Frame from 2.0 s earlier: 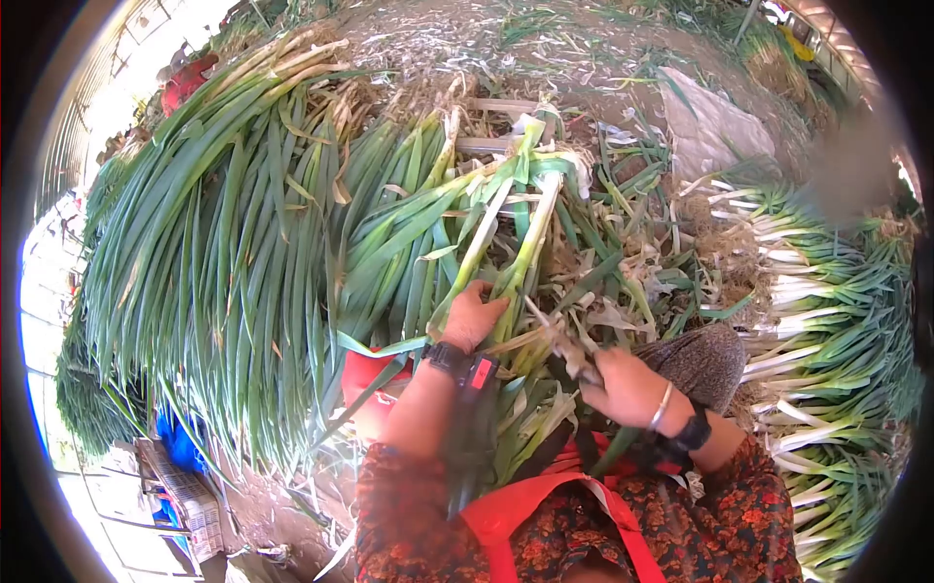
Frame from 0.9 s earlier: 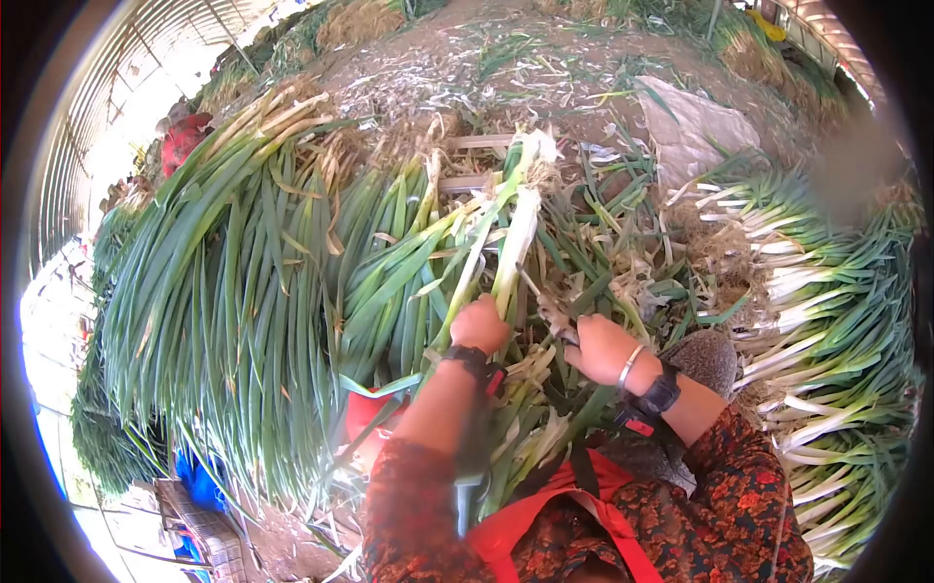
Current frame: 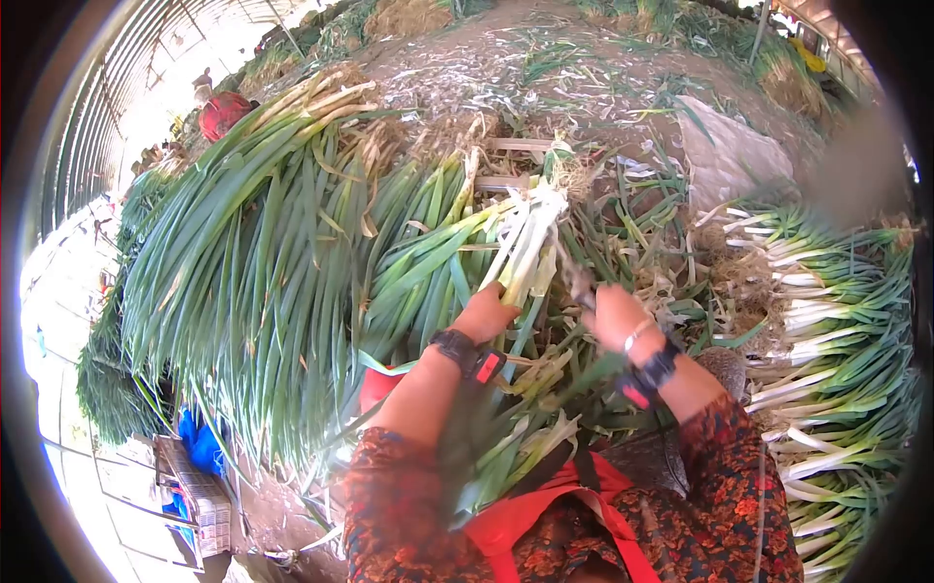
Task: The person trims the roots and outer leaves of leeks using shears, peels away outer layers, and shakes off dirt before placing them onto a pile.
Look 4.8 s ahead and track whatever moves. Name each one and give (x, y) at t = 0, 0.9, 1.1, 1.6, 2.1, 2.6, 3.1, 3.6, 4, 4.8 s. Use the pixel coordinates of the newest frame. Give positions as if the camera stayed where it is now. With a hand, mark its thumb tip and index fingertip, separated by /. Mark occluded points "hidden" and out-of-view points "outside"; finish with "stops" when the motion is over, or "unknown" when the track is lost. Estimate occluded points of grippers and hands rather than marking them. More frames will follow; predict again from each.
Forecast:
pair of leeks: (506, 286) (532, 281) (523, 289) (544, 291) (545, 323) (472, 363) (497, 378) (503, 394) (455, 397) (829, 196)
left hand: (516, 309)/(505, 297) (534, 319)/(522, 313) (490, 303)/(481, 303) (543, 312)/(520, 299) (549, 362)/(542, 324) (472, 403)/(461, 372) (484, 397)/(478, 372) (490, 416)/(486, 382) (462, 424)/(460, 390) (382, 385)/(390, 376)
right hand: (586, 316)/(601, 308) (583, 260)/(574, 267) (571, 269)/(565, 271) (556, 277)/(539, 287) (570, 235)/(577, 224) (639, 232)/(647, 236) (569, 307)/(569, 299) (579, 258)/(579, 247) (645, 234)/(651, 221) (862, 271)/(863, 274)

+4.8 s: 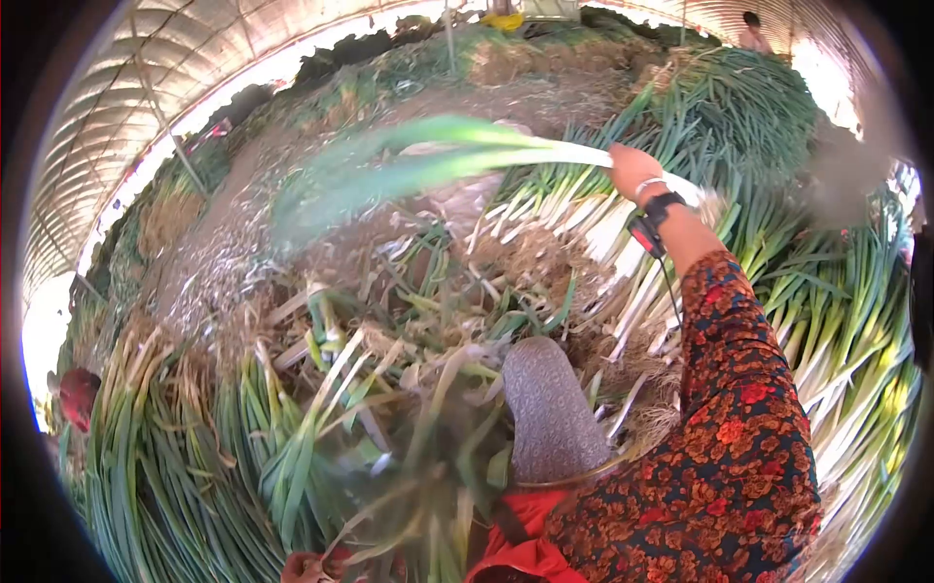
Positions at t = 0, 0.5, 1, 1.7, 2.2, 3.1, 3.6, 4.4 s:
metal shears: hidden hidden hidden hidden hidden (396, 479) (396, 530) (386, 504)
pair of leeks: (518, 150) (699, 186) hidden hidden hidden hidden hidden hidden
long leek: hidden hidden (295, 430) (287, 424) (260, 432) (340, 495) stops
left hand: (316, 569)/(318, 559) (359, 532)/(347, 521) (309, 458)/(298, 450) (293, 447)/(281, 447) (278, 453)/(260, 451) (345, 509)/(343, 498) stops
right hand: (605, 167)/(609, 166) (515, 280)/(526, 273) (440, 461)/(440, 444) (455, 442)/(465, 426) (436, 409)/(446, 400) (442, 500)/(400, 474) (452, 546)/(406, 517) (432, 518)/(374, 501)

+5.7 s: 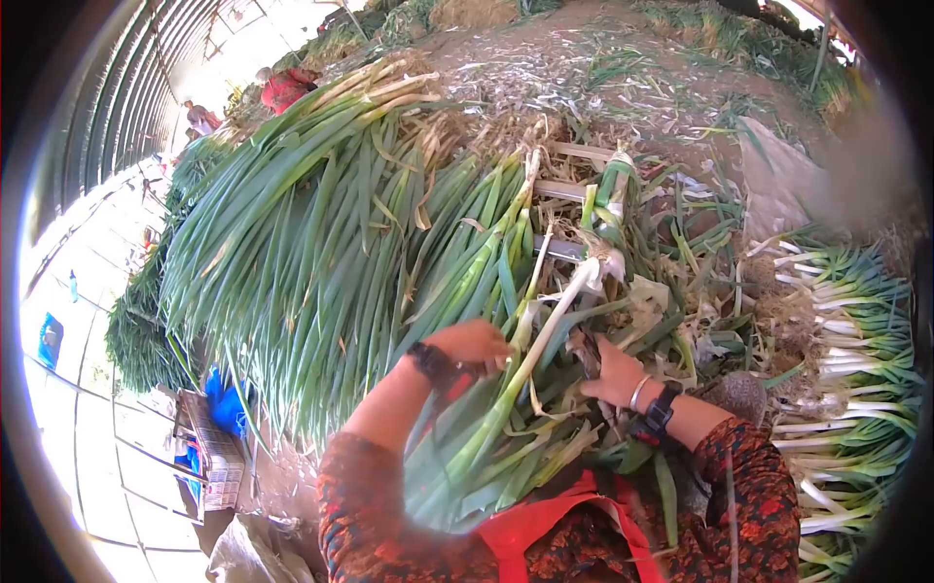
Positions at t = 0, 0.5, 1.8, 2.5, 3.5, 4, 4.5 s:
metal shears: (584, 350) (586, 356) (563, 392) (552, 366) (546, 376) (576, 352) (575, 363)
long leek: (511, 394) (511, 394) (511, 394) (511, 394) (511, 394) (511, 394) (530, 351)
thick leek: hidden (512, 224) (516, 320) (515, 310) (499, 298) (480, 322) (521, 336)
left hand: (510, 348)/(498, 354) (494, 248)/(478, 233) (501, 339)/(498, 345) (509, 344)/(501, 326) (499, 334)/(484, 313) (491, 354)/(486, 347) (527, 360)/(512, 348)
right hand: (583, 387)/(595, 330) (585, 386)/(599, 333) (590, 444)/(579, 417) (572, 420)/(569, 396) (566, 413)/(567, 393) (584, 391)/(575, 353) (585, 408)/(576, 374)

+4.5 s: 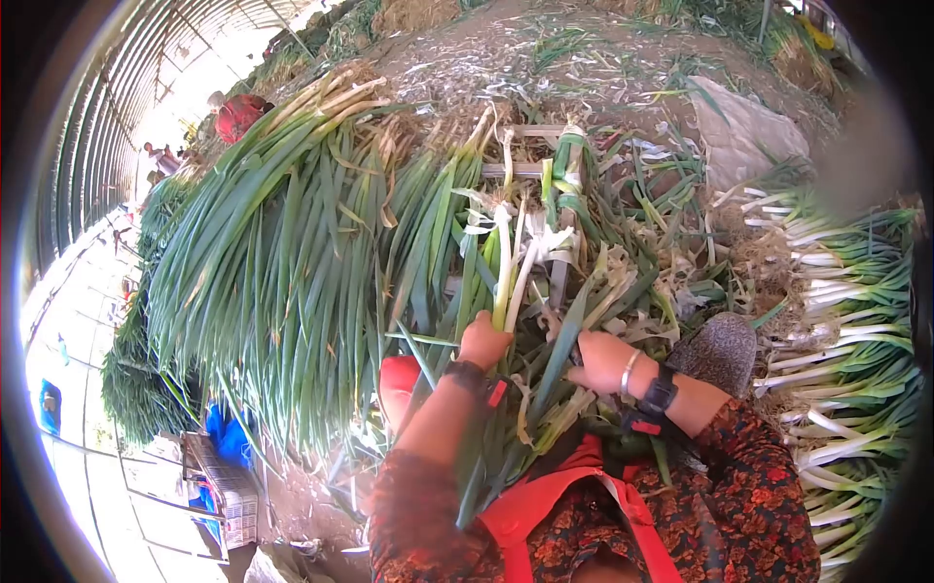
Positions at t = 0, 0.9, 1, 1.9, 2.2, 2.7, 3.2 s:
long leek: (509, 324) (505, 377) (494, 389) (492, 465) (477, 465) (487, 448) (527, 423)
thick leek: (499, 312) (486, 377) (470, 386) (475, 454) (462, 456) (480, 440) (513, 413)
left hand: (509, 334)/(492, 326) (495, 400)/(503, 373) (482, 412)/(490, 380) (474, 478)/(480, 458) (462, 481)/(465, 462) (464, 467)/(466, 445) (513, 436)/(513, 421)
right hand: (572, 369)/(557, 337) (580, 213)/(584, 197) (618, 195)/(623, 191) (589, 326)/(584, 253) (680, 195)/(692, 195) (611, 323)/(615, 320) (566, 409)/(547, 372)

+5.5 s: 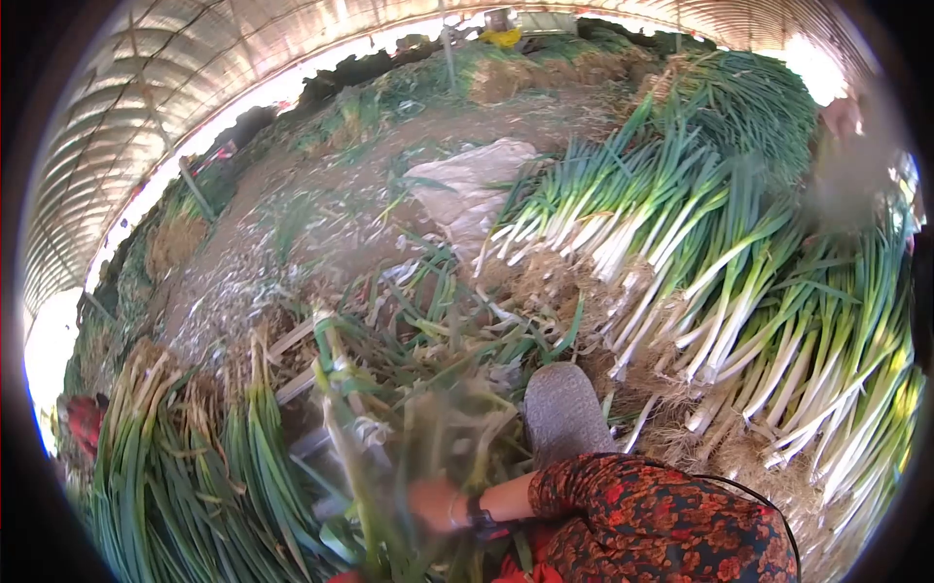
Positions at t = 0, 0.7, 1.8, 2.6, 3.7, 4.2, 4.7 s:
metal shears: hidden (409, 545) (367, 481) (383, 467) (375, 431) (372, 451) (369, 489)
slender leek: (355, 481) (346, 509) (355, 522) (350, 510) hidden hidden hidden
bunch of leeks: hidden (258, 452) (258, 452) (258, 428) (296, 503) (311, 515) (331, 516)
left hand: outside/(360, 577) (357, 539)/(354, 539) (368, 559)/(356, 555) (285, 498)/(269, 496) (314, 544)/(312, 547) (336, 529)/(316, 526) (359, 531)/(334, 528)
right hand: (431, 519)/(419, 495) (458, 560)/(428, 546) (390, 501)/(383, 479) (411, 488)/(397, 449) (393, 450)/(393, 433) (394, 473)/(389, 455) (409, 510)/(400, 493)

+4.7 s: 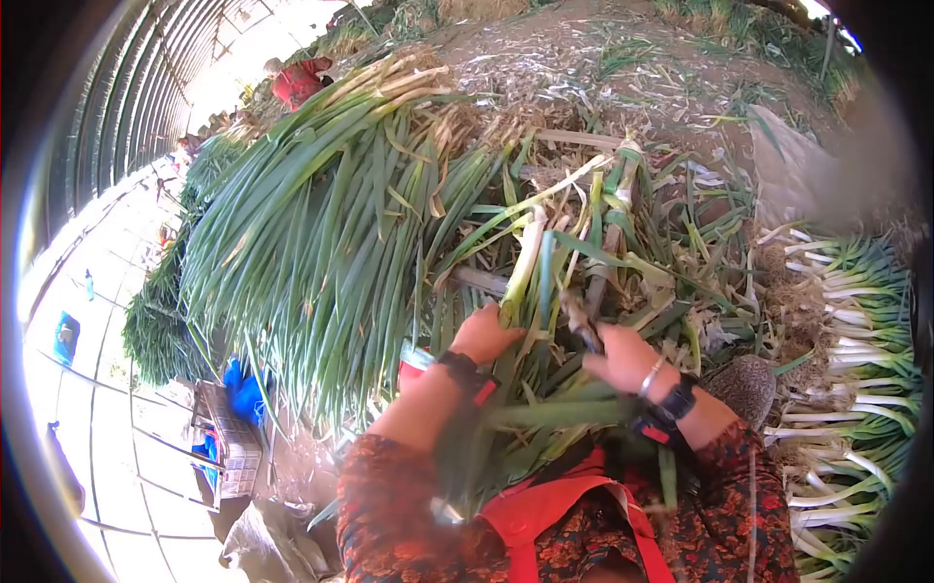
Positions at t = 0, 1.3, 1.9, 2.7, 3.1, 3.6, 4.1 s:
metal shears: (576, 315) (552, 307) (554, 380) (558, 280) (562, 270) (548, 299) (512, 299)
bunch of leeks: (512, 303) (507, 310) (503, 314) (508, 294) (512, 295) (460, 312) (436, 350)
left hand: (519, 335)/(496, 312) (513, 350)/(499, 332) (491, 339)/(486, 326) (512, 342)/(512, 326) (506, 330)/(491, 315) (454, 342)/(443, 320) (442, 374)/(428, 351)
right hand: (590, 364)/(594, 342) (569, 338)/(585, 331) (595, 431)/(594, 397) (571, 317)/(584, 311) (568, 301)/(578, 296) (557, 345)/(570, 331) (538, 328)/(554, 314)

